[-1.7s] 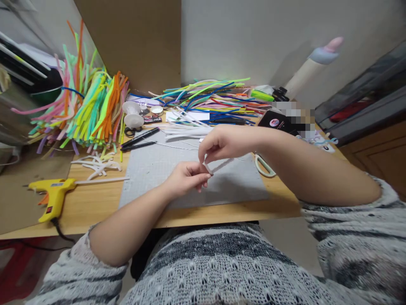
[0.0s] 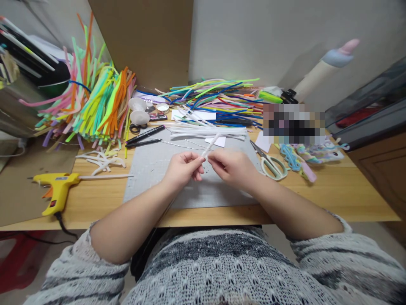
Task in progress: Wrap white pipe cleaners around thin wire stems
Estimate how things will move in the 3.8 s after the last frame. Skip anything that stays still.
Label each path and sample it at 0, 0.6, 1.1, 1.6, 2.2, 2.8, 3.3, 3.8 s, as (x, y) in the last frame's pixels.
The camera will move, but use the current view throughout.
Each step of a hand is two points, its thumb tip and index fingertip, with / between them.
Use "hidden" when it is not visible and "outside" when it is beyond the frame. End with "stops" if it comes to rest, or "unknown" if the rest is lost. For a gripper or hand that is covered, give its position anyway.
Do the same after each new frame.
white pipe cleaner on wire stem: (206, 152) (218, 166) (208, 158) (217, 166) (204, 152) (210, 156) (210, 160) (212, 160)
left hand: (209, 159)/(203, 163) (217, 174)/(214, 178) (209, 163)/(204, 169) (217, 174)/(211, 177) (207, 156)/(201, 161) (212, 162)/(207, 167) (213, 164)/(208, 168) (213, 165)/(208, 169)
right hand: (211, 162)/(210, 166) (214, 167)/(212, 167) (216, 165)/(218, 169) (212, 165)/(211, 165) (205, 161)/(207, 161) (208, 156)/(206, 156) (219, 142)/(215, 151) (221, 141)/(215, 148)

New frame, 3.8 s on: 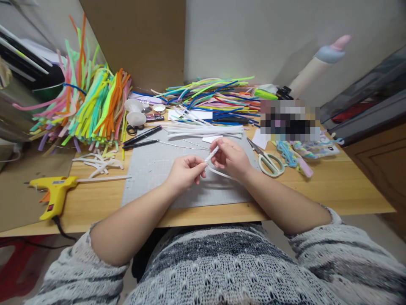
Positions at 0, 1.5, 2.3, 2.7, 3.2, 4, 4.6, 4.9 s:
white pipe cleaner on wire stem: (209, 158) (217, 176) (212, 161) (207, 158) (219, 175) (204, 155) (216, 171) (204, 152)
left hand: (210, 164)/(206, 168) (220, 183)/(214, 186) (213, 168)/(207, 171) (208, 163)/(203, 167) (219, 182)/(212, 184) (205, 159)/(199, 163) (216, 178)/(210, 179) (205, 158)/(198, 161)
right hand: (218, 140)/(212, 146) (216, 175)/(217, 178) (205, 157)/(204, 157) (216, 169)/(213, 172) (215, 166)/(215, 165) (216, 168)/(213, 168) (209, 161)/(209, 159) (208, 165)/(206, 167)

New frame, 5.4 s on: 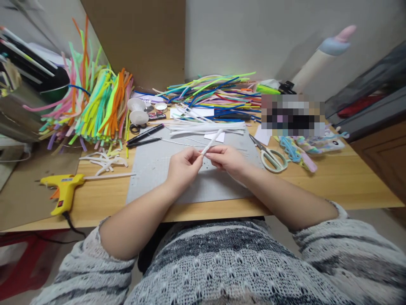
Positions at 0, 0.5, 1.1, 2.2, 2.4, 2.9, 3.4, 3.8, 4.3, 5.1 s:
white pipe cleaner on wire stem: (206, 150) (211, 146) (209, 151) (223, 168) (223, 159) (220, 165) (207, 148) (223, 169) (209, 151) (209, 153)
left hand: (203, 156)/(201, 162) (211, 156)/(208, 159) (207, 159)/(205, 163) (218, 175)/(218, 179) (218, 169)/(217, 172) (215, 173)/(216, 176) (206, 155)/(205, 158) (218, 176)/(219, 177) (208, 156)/(206, 157) (211, 156)/(207, 162)
right hand: (205, 155)/(198, 155) (209, 147)/(205, 150) (215, 160)/(212, 162) (221, 157)/(219, 159) (223, 160)/(221, 161) (219, 156)/(218, 161) (222, 163)/(219, 166) (220, 150)/(216, 152) (221, 168)/(218, 171) (208, 154)/(208, 155)

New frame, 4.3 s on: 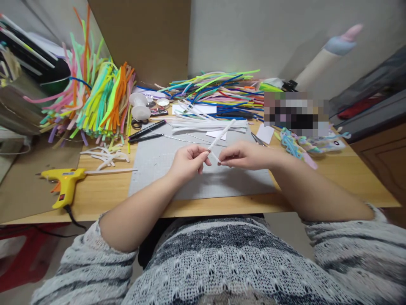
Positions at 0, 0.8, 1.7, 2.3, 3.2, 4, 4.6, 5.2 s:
white pipe cleaner on wire stem: (212, 147) (212, 149) (212, 154) stops
left hand: (211, 153)/(209, 154) (214, 153)/(209, 159) (213, 156)/(212, 160) (211, 160)/(212, 161) (216, 156)/(211, 160) (214, 160)/(209, 162) stops
right hand: (224, 165)/(220, 168) (211, 150)/(211, 152) (212, 149)/(213, 151) (211, 149)/(214, 154) (212, 149)/(214, 154) (221, 137)/(217, 141) stops

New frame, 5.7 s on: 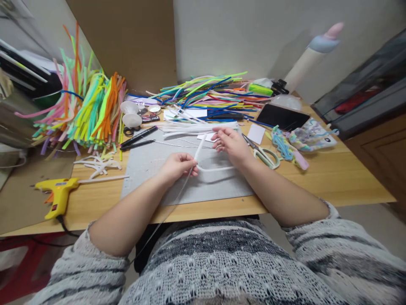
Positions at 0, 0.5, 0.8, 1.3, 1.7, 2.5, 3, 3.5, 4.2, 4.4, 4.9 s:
white pipe cleaner on wire stem: (196, 158) (124, 62) hidden (186, 131) (202, 146) (201, 173) (201, 170) (208, 157) (214, 146) (214, 146) (207, 157)
left hand: (201, 161)/(195, 164) (127, 64)/(129, 70) unknown
right hand: (218, 130)/(214, 130) (215, 137)/(213, 136) (213, 120)/(199, 112) (214, 150)/(201, 148) (211, 153)/(202, 148) (213, 178)/(206, 178) (211, 177)/(207, 176) (213, 171)/(207, 169) (228, 152)/(218, 149) (227, 153)/(217, 149) (220, 162)/(213, 158)

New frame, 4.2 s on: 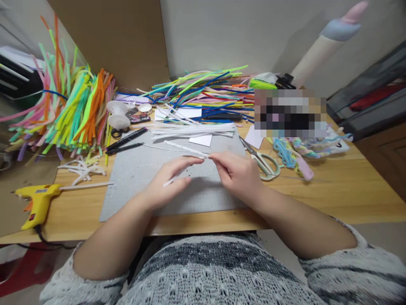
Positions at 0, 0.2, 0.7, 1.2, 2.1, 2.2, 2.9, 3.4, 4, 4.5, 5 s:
white pipe cleaner on wire stem: (202, 155) (201, 155) (194, 167) (194, 170) (193, 170) (193, 170) (195, 172) (198, 174) (193, 171) stops
left hand: (195, 180)/(204, 164) (186, 167)/(205, 166) (201, 172)/(203, 166) (201, 173)/(198, 174) (200, 174)/(197, 173) (201, 175)/(198, 171) (201, 177)/(199, 176) (201, 178)/(201, 174) (195, 171)/(195, 170) (201, 171)/(197, 175) (202, 176)/(201, 170)
right hand: (217, 163)/(207, 158) (216, 164)/(205, 158) (208, 174)/(200, 169) (206, 175)/(200, 173) (207, 177)/(199, 176) (207, 178)/(200, 178) (208, 181)/(198, 180) (207, 181)/(198, 179) (204, 180)/(198, 181) (207, 180)/(198, 176) (206, 176)/(197, 174)

